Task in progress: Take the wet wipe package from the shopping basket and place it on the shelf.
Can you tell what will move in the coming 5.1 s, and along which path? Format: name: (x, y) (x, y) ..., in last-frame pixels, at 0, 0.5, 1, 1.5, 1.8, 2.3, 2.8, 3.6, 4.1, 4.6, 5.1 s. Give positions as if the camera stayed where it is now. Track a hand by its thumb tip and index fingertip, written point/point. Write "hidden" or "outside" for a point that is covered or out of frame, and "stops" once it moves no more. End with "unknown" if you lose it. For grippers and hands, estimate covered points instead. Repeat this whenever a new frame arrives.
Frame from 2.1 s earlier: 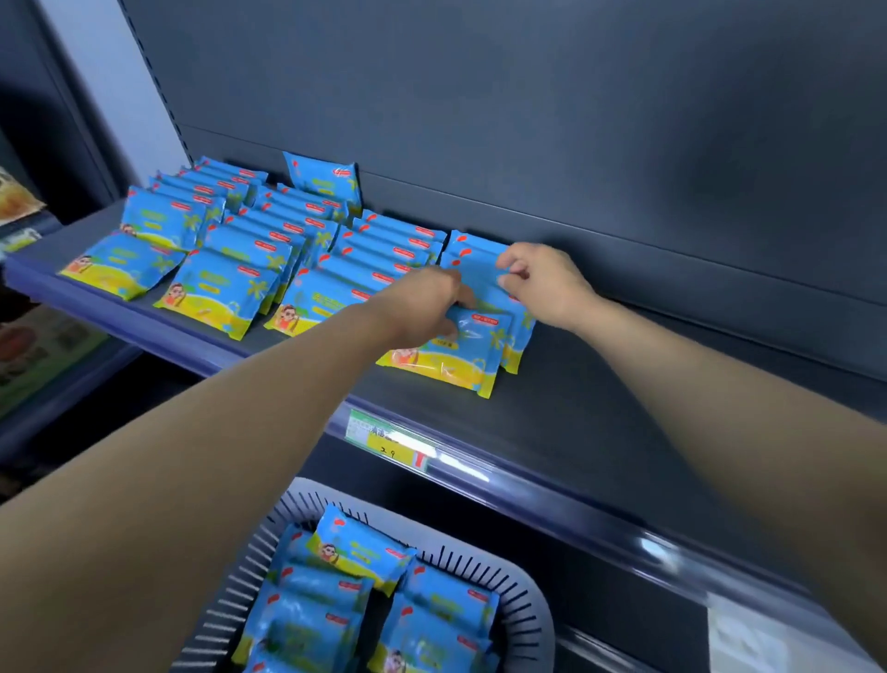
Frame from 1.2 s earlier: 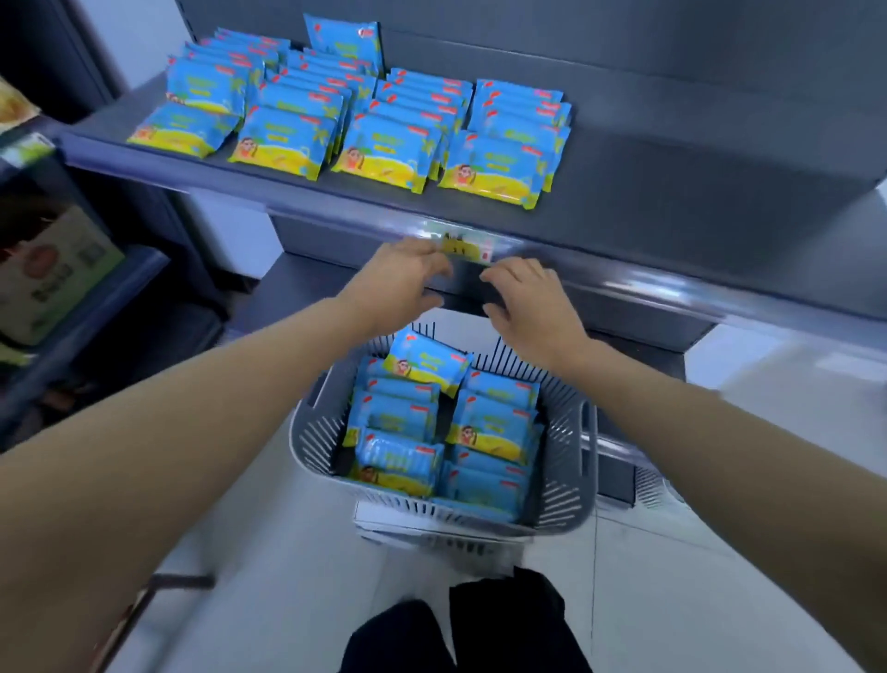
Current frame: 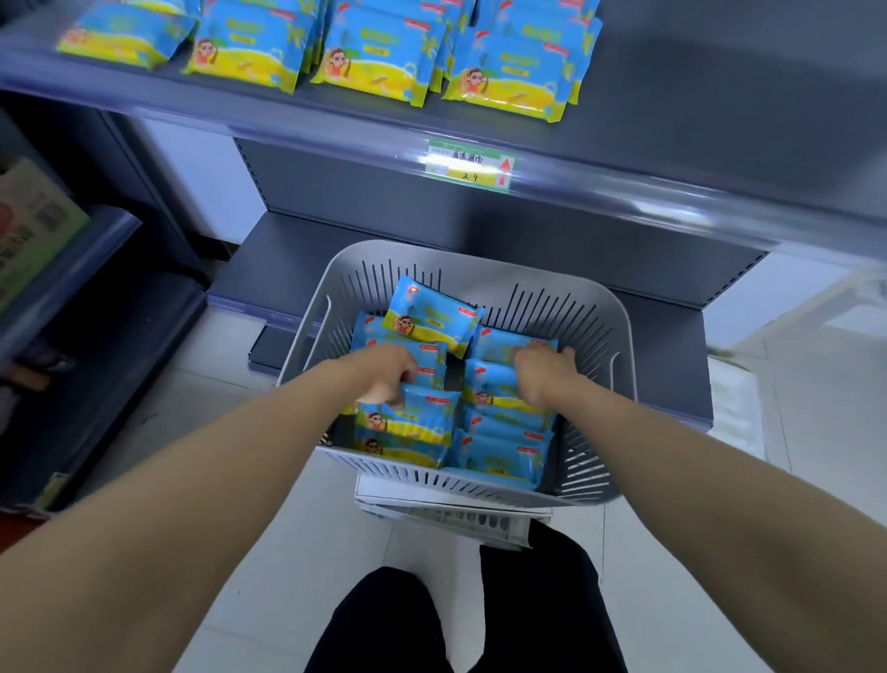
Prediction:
blue and yellow wet wipe pack: (409, 413) (497, 172) (481, 33) (521, 75) (506, 90) stops
blue and yellow wet wipe pack: (504, 393) (569, 96) (532, 79) (552, 35) (542, 52) stops
blue and yellow wet wipe pack: hidden (400, 436) (400, 436) (400, 436) (400, 436) (400, 436) (400, 436) (435, 327) (640, 78) (686, 80) (650, 70)
blue and yellow wet wipe pack: hidden hidden hidden hidden hidden (502, 411) (502, 411) (547, 321) (701, 30) (682, 19) hidden
left hand: (400, 409)/(402, 392) (468, 171)/(466, 147) (439, 29)/(443, 11) (506, 53)/(508, 29) (513, 65)/(511, 19) (469, 242)/(471, 216) (399, 412)/(406, 386) (420, 314)/(431, 296) (624, 55)/(626, 30) (685, 40)/(689, 26) (651, 44)/(660, 7)
right hand: (535, 378)/(521, 364) (598, 87)/(590, 30) (534, 77)/(543, 35) (581, 24)/outside (622, 19)/outside (520, 276)/(509, 251) (503, 441)/(512, 423) (562, 286)/(544, 283) outside (708, 9)/outside outside

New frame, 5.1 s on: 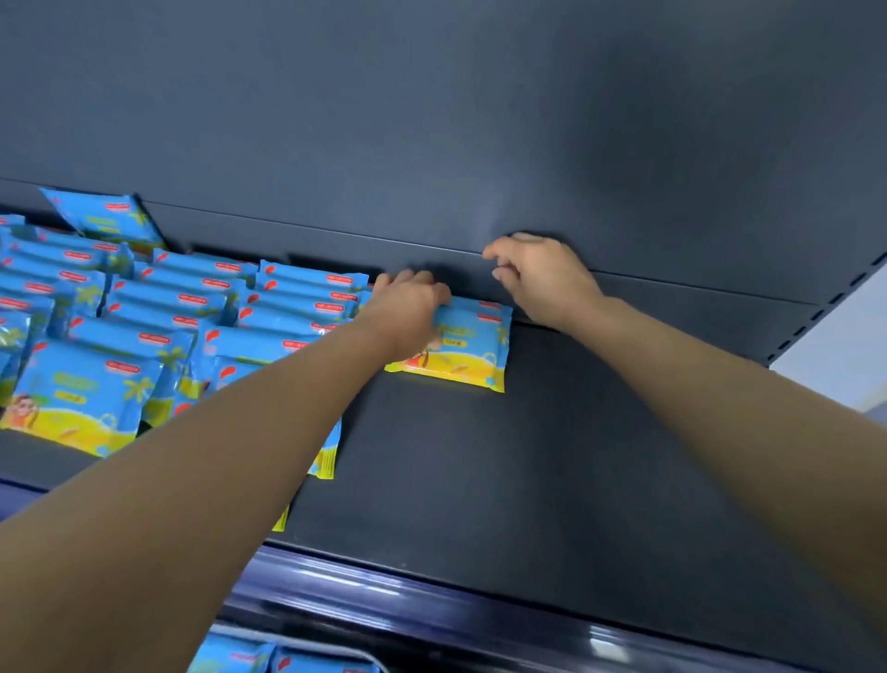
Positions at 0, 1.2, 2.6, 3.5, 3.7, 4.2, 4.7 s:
blue and yellow wet wipe pack: outside outside outside (365, 547) (418, 481) (431, 404) (418, 407)
blue and yellow wet wipe pack: (208, 658) (208, 658) (180, 670) (450, 394) (445, 358) (455, 334) (438, 347)
left hand: (437, 336)/(448, 293) outside outside (332, 526)/(316, 502) (390, 467)/(376, 442) (424, 381)/(423, 340) (338, 411)/(344, 357)
right hand: (502, 268)/(489, 255) outside/(123, 660) outside (480, 403)/(504, 377) (472, 369)/(491, 350) (500, 327)/(500, 314) (423, 401)/(427, 359)

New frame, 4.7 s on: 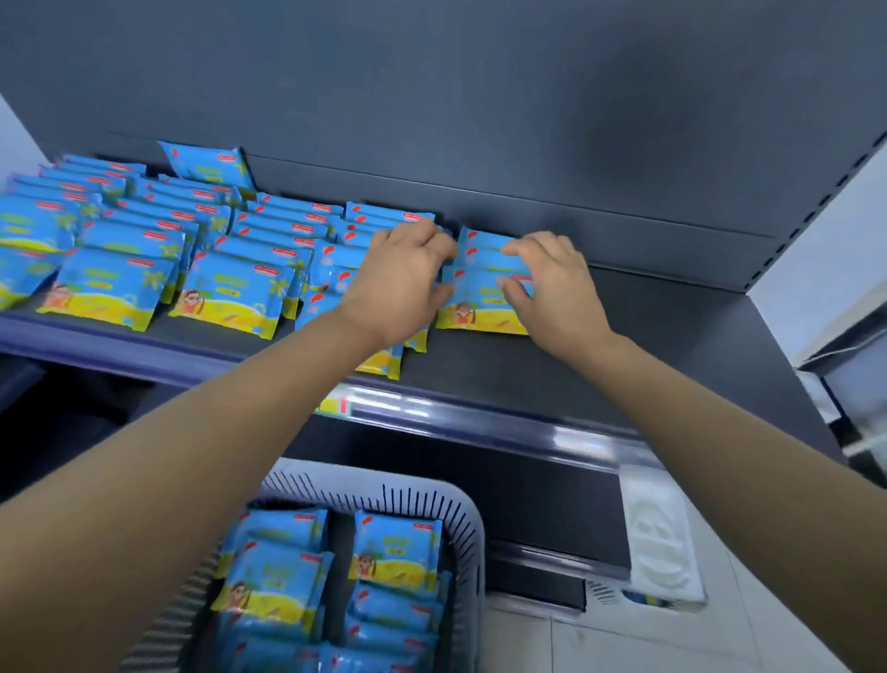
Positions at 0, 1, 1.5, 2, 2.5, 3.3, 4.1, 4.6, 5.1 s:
blue and yellow wet wipe pack: (270, 581) (270, 581) (283, 586) (304, 547) (428, 384) (495, 343) (496, 316) stops
blue and yellow wet wipe pack: (395, 551) (395, 551) (386, 547) (383, 541) (505, 337) (502, 285) (506, 299) stops
left hand: (452, 281)/(453, 246) (265, 598)/(284, 544) (262, 591)/(284, 539) (285, 556)/(292, 521) (405, 401)/(392, 370) (485, 335)/(491, 307) (369, 398)/(377, 358) (260, 570)/(271, 528) (258, 557)/(274, 507)
right hand: (506, 278)/(507, 252) (385, 621)/(383, 576) (393, 587)/(410, 515) (412, 527)/(398, 498) (524, 335)/(526, 293) (515, 285)/(524, 252) (418, 391)/(417, 351) (370, 572)/(373, 547) (405, 589)/(404, 553)

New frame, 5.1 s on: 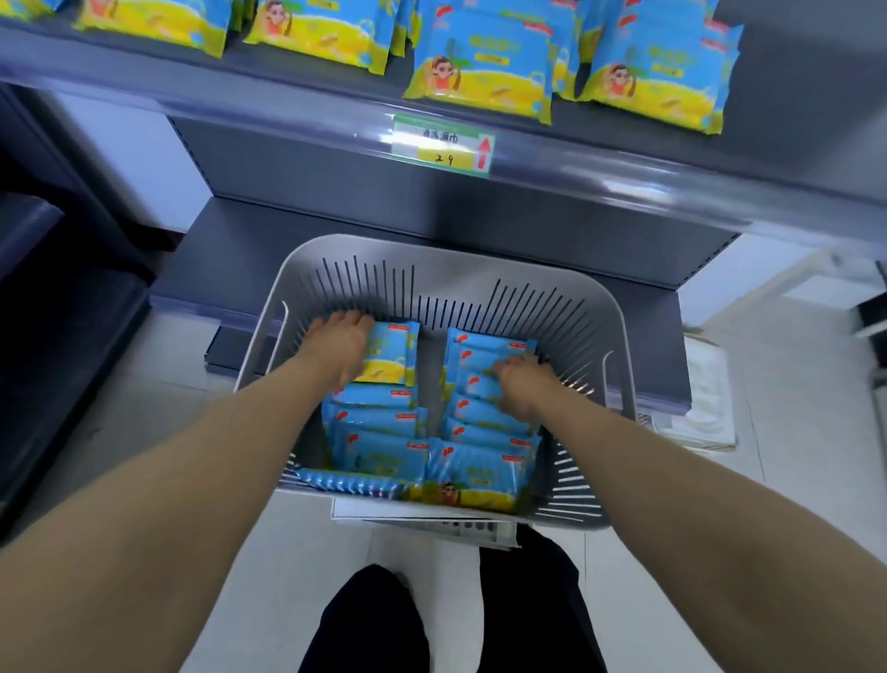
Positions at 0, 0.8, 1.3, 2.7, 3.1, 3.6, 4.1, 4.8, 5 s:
blue and yellow wet wipe pack: (377, 352) (512, 215) (637, 38) (650, 87) stops
blue and yellow wet wipe pack: (488, 386) (655, 171) (701, 85) (677, 31) stops
blue and yellow wet wipe pack: hidden (374, 371) (374, 371) (374, 371) (374, 371) (374, 371) (377, 380) (696, 124) (864, 33)
blue and yellow wet wipe pack: hidden (485, 379) (485, 379) (485, 379) (485, 379) (485, 379) (477, 372) (811, 8) (875, 7)
left hand: (357, 361)/(365, 318) (489, 204)/(489, 173) (598, 40)/outside (614, 63)/(618, 12) (395, 293)/(396, 267) (357, 373)/(365, 346) (358, 380)/(366, 369) (687, 93)/(680, 91) (835, 3)/(840, 1)
right hand: (504, 396)/(497, 369) (667, 150)/(639, 107) (691, 86)/(677, 16) (707, 57)/(700, 25) (493, 317)/(487, 297) (494, 382)/(493, 348) (502, 360)/(485, 335) outside outside

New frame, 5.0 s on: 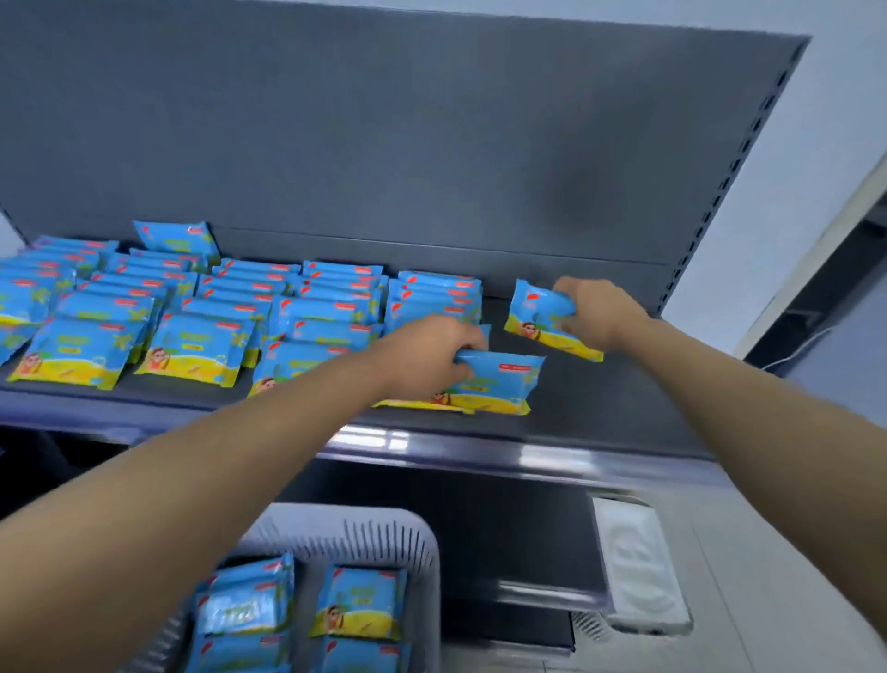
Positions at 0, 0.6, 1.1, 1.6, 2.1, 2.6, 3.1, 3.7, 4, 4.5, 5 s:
blue and yellow wet wipe pack: (488, 382) (549, 348) (537, 316) (532, 319) (532, 319) (532, 319) (532, 319) (532, 319) (532, 319) (532, 319) hidden
blue and yellow wet wipe pack: (552, 321) (530, 293) hidden hidden hidden hidden hidden hidden hidden hidden hidden
blue and yellow wet wipe pack: hidden hidden hidden hidden outside outside outside outside (249, 649) (396, 436) (532, 373)
blue and yellow wet wipe pack: hidden hidden hidden hidden (362, 656) (362, 656) (345, 668) (374, 626) (359, 566) (510, 374) (557, 342)
left hand: (468, 365)/(481, 356) (528, 336)/(547, 328) (523, 301)/(533, 284) (514, 275)/(518, 251) (314, 347)/(309, 312) (209, 637)/(223, 593) outside/(246, 655) outside (244, 632)/(250, 619) (384, 421)/(395, 407) (522, 359)/(532, 348)
right hand: (562, 322)/(559, 300) (535, 285)/(534, 271) (575, 254)/(567, 247) (548, 265)/(544, 240) (365, 372)/(365, 325) (307, 641)/(311, 622) outside (375, 625)/(369, 593) (357, 555)/(351, 535) (521, 373)/(513, 346) (562, 337)/(549, 313)

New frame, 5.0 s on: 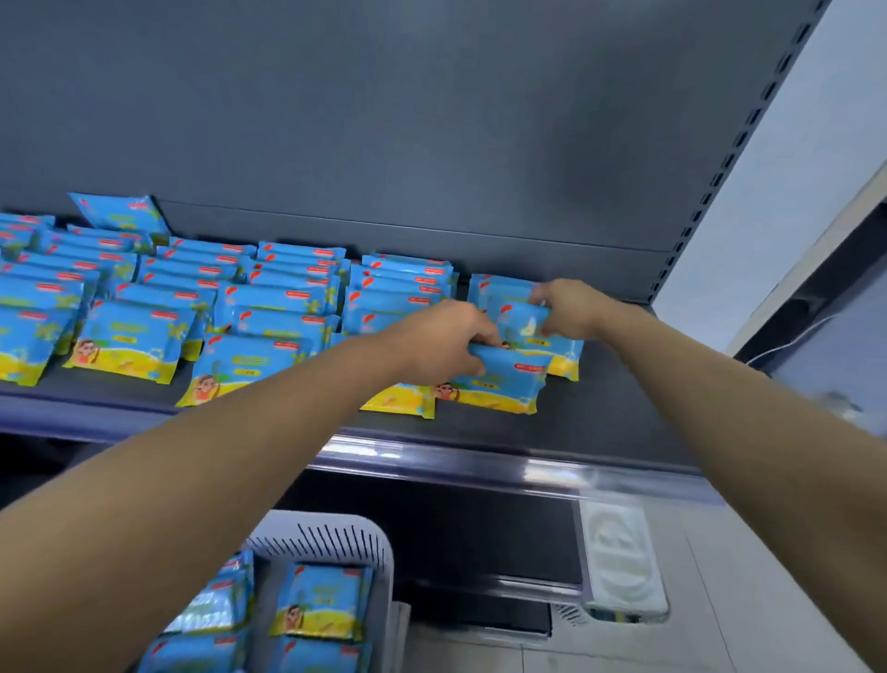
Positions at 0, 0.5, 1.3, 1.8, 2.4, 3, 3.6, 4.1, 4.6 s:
blue and yellow wet wipe pack: (493, 379) (510, 354) (499, 359) (499, 359) (499, 359) (499, 359) hidden hidden hidden
blue and yellow wet wipe pack: (534, 337) (526, 305) (520, 313) (516, 318) (516, 318) (516, 318) hidden hidden hidden
blue and yellow wet wipe pack: (188, 657) (188, 657) (188, 657) (188, 657) (191, 663) (195, 640) (361, 427) (476, 361) (507, 368)
blue and yellow wet wipe pack: (315, 666) (315, 666) (315, 666) (315, 666) (308, 669) (308, 628) (531, 373) (534, 348) (525, 319)
left hand: (483, 363)/(497, 349) (505, 336)/(522, 319) (385, 300)/(389, 254) (150, 555)/(163, 505) outside/(203, 656) (163, 651)/(190, 614) (334, 436)/(304, 417) (457, 363)/(450, 345) (511, 356)/(511, 330)
right hand: (538, 332)/(527, 304) (533, 301)/(534, 280) (445, 286)/(442, 242) (221, 556)/(223, 513) outside (306, 624)/(301, 608) (519, 383)/(528, 325) (528, 350)/(533, 315) (572, 310)/(564, 292)

